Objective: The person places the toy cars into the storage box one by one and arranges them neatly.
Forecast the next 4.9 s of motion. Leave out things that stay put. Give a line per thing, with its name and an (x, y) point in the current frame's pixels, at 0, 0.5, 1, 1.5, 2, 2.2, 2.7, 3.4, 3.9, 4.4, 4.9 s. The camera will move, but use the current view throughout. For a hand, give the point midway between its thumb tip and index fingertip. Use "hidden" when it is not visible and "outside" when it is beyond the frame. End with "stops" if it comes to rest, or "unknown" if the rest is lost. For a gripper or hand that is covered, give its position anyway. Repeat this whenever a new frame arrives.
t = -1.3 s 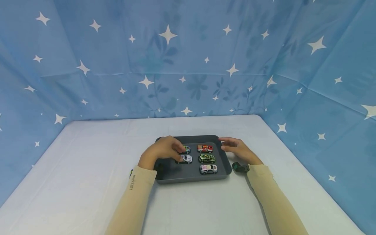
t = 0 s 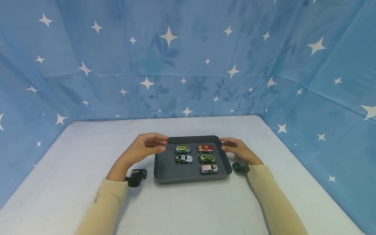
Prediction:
blue and yellow toy car: (140, 174) (140, 174) (140, 174) (140, 174) (140, 174) (140, 174) (138, 174) (139, 173) (140, 164) (143, 158) (153, 160)
left hand: (169, 145) (158, 145) (148, 149) (144, 155) (143, 165) (142, 170) (140, 176) (141, 175) (142, 167) (146, 159) (156, 160)

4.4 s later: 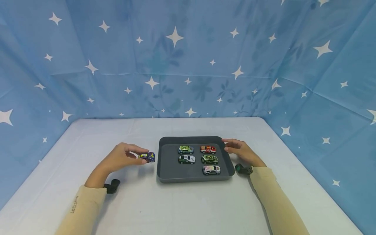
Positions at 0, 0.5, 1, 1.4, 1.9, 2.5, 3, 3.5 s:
blue and yellow toy car: (147, 157) (156, 159) (164, 160) (170, 162) (175, 163) (185, 165) (187, 167) (186, 169)
left hand: (150, 158) (159, 159) (167, 160) (173, 163) (179, 164) (189, 165) (191, 167) (191, 170)

